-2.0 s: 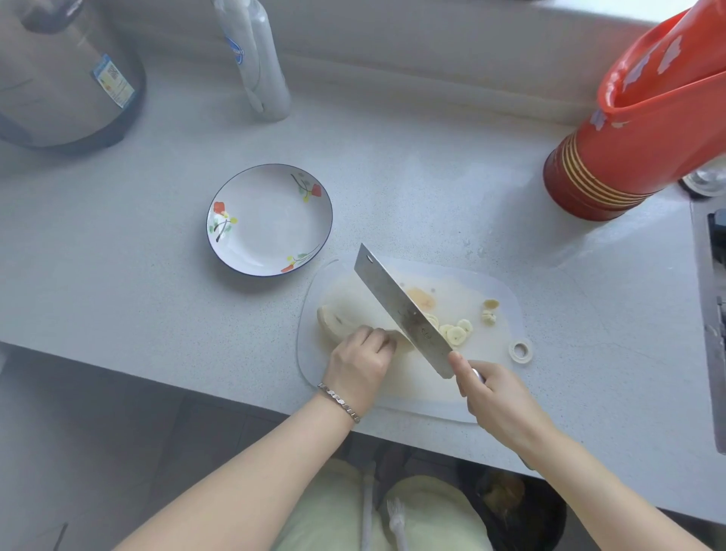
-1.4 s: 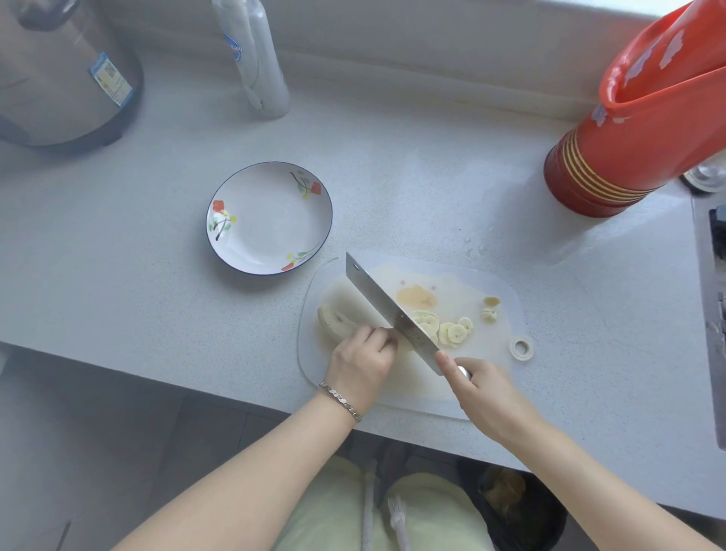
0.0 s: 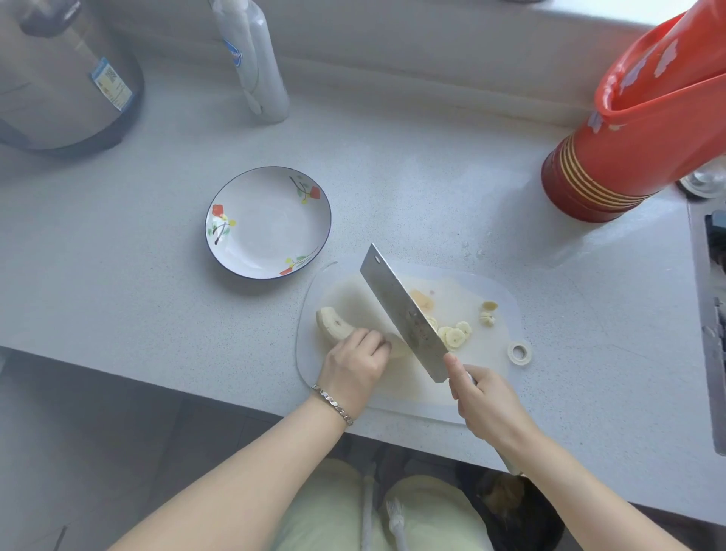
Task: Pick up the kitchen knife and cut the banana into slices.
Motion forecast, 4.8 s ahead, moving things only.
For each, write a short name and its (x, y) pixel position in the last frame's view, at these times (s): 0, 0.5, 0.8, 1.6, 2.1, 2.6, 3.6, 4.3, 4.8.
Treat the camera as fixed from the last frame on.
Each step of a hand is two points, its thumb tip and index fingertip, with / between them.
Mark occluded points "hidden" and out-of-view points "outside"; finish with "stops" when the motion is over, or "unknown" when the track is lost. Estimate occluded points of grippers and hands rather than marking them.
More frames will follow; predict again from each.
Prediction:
steel kitchen cleaver: (411, 319) (400, 325) (393, 327) (396, 324) (408, 318) (399, 324) (399, 317) (410, 316) (461, 362)
peeled banana: (344, 329) (341, 328) (340, 329) (339, 328) (340, 329) (339, 328) (339, 327) (339, 324) (333, 312)
left hand: (362, 350)/(379, 353) (362, 354)/(381, 355) (370, 350)/(383, 351) (364, 354)/(382, 353) (360, 351)/(375, 357) (358, 358)/(376, 359) (358, 355)/(375, 356) (369, 346)/(380, 342) (457, 361)/(459, 292)
right hand: (442, 352)/(462, 399) (437, 359)/(466, 396) (429, 363)/(442, 393) (432, 360)/(458, 400) (441, 355)/(437, 407) (436, 362)/(461, 402) (435, 354)/(450, 407) (442, 352)/(457, 400) (453, 377)/(480, 395)

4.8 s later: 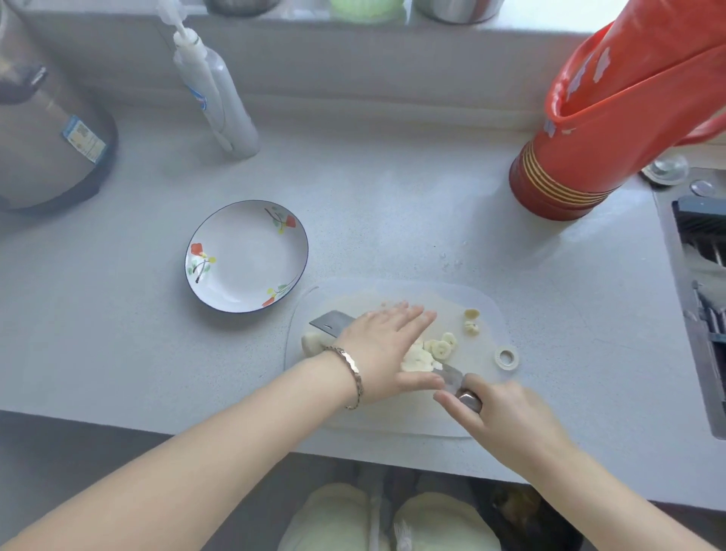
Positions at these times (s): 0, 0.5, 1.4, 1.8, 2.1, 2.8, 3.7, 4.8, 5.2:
steel kitchen cleaver: (445, 376) (424, 382) (422, 374) (429, 369) (427, 347) (380, 348) (395, 334) (386, 348) (378, 348)
peeled banana: (314, 344) (314, 344) (314, 344) (314, 344) (314, 344) (325, 350) (341, 357) (327, 351) (326, 350)
pile of banana slices: (424, 354) (434, 346) (429, 339) (417, 336) stops
left hand: (440, 376)/(436, 306) (445, 368)/(434, 304) (431, 311)/(421, 283) (383, 280)/(420, 274) (339, 314)/(347, 291) (343, 371)/(360, 371) (342, 381)/(357, 358) (345, 365)/(362, 370) (346, 366)/(361, 370)
right hand: (437, 393)/(468, 406) (451, 390)/(478, 406) (461, 389)/(501, 413) (474, 401)/(514, 418) (466, 382)/(498, 420) (418, 381)/(446, 418) (428, 368)/(450, 414) (425, 384)/(460, 420) (414, 380)/(444, 414)

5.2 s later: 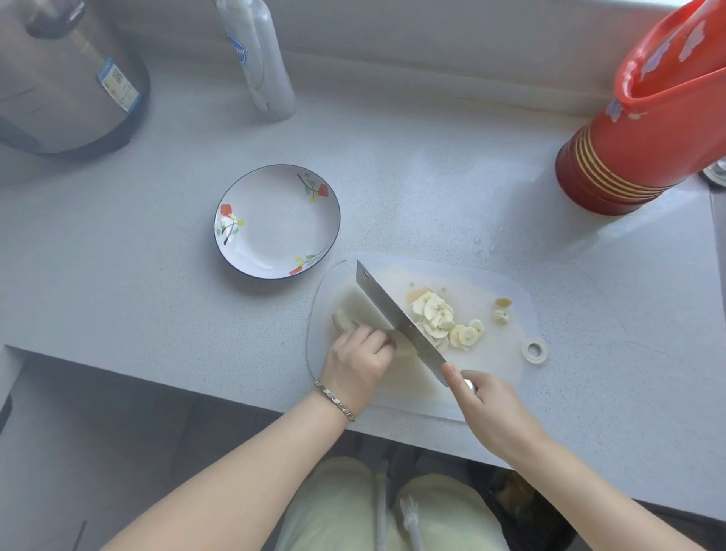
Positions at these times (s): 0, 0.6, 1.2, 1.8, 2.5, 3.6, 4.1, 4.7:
right hand: (443, 364)/(469, 401) (462, 364)/(486, 405) (447, 357)/(455, 413) (448, 366)/(475, 405) (459, 364)/(479, 410) (453, 359)/(473, 407) (431, 364)/(452, 403) (445, 357)/(457, 411)

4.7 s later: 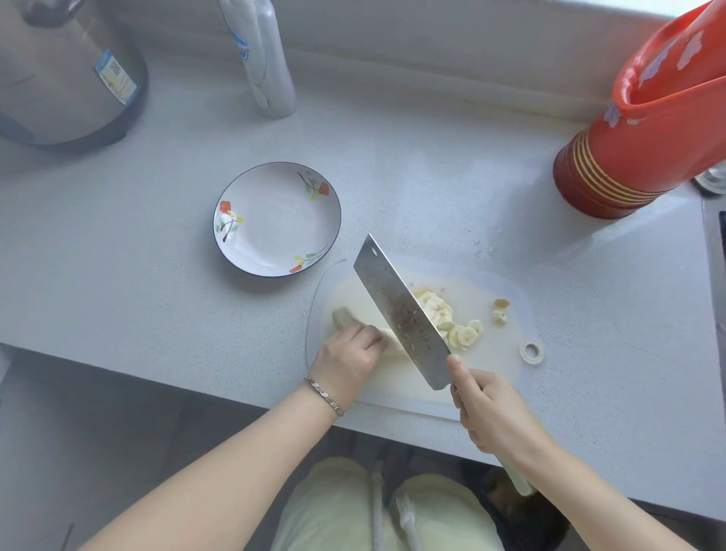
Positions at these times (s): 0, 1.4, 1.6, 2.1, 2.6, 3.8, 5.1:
steel kitchen cleaver: (408, 318) (401, 322) (395, 325) (408, 318) (406, 319) (460, 351) (425, 360)
peeled banana: (360, 327) (352, 325) (348, 321) (376, 337) (381, 338) hidden hidden
left hand: (361, 340)/(380, 343) (360, 335)/(375, 340) (362, 333)/(374, 342) (360, 339)/(372, 329) (369, 337)/(385, 326) (471, 337)/(456, 281) (450, 307)/(437, 258)
right hand: (446, 356)/(457, 409) (439, 358)/(460, 407) (429, 360)/(453, 398) (443, 353)/(462, 396) (443, 352)/(467, 396) (463, 364)/(492, 384) (506, 426)/(516, 405)

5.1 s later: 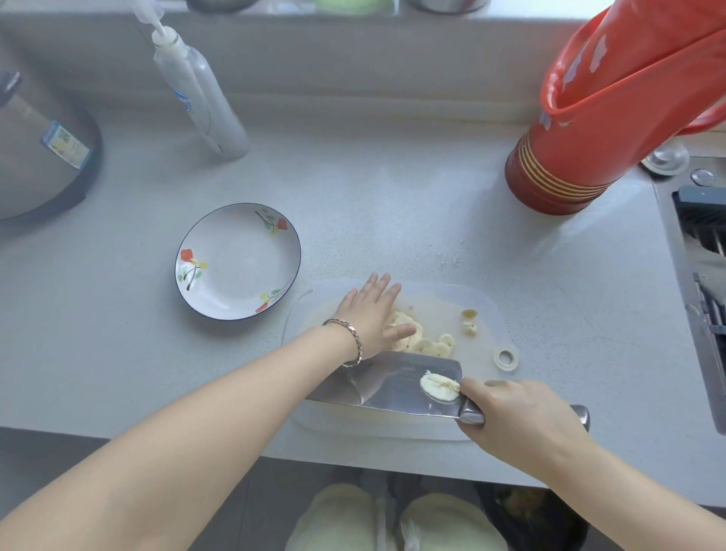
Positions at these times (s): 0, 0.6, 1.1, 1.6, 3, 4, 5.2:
steel kitchen cleaver: (397, 384) (393, 385) (425, 371) (390, 346) (376, 363) (372, 352) (367, 340)
peeled banana: hidden (353, 412) (353, 412) (353, 365) (343, 376) (348, 370) (348, 366)
left hand: (417, 326)/(400, 278) (429, 351)/(417, 291) (377, 250)/(376, 226) (327, 391)/(342, 364) (316, 373)/(335, 363) (342, 371)/(349, 354) (335, 366)/(339, 365)
right hand: (484, 442)/(488, 420) (475, 447)/(474, 399) (448, 420)/(485, 430) (418, 400)/(449, 419) (401, 416)/(432, 429) (402, 389)/(434, 415) (403, 383)/(423, 409)

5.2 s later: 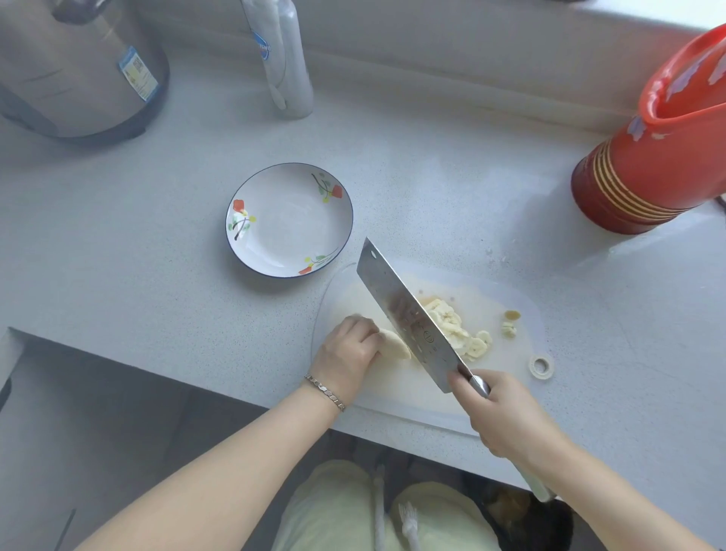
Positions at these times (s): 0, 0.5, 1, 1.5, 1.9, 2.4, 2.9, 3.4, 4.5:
steel kitchen cleaver: (414, 320) (399, 326) (411, 323) (402, 328) (411, 321) (405, 328) (400, 323) (409, 324) (398, 325)
left hand: (371, 341)/(374, 340) (374, 343)/(375, 344) (370, 342)/(385, 335) (366, 340)/(381, 334) (368, 341)/(373, 345) (367, 339)/(376, 339) (368, 341)/(374, 341) (369, 340)/(380, 337) (367, 321)/(357, 325)
right hand: (446, 369)/(461, 398) (426, 375)/(451, 401) (444, 378)/(470, 402) (428, 380)/(450, 404) (435, 374)/(462, 399) (438, 383)/(457, 409) (424, 377)/(443, 401) (440, 383)/(465, 407) (423, 378)/(450, 399)

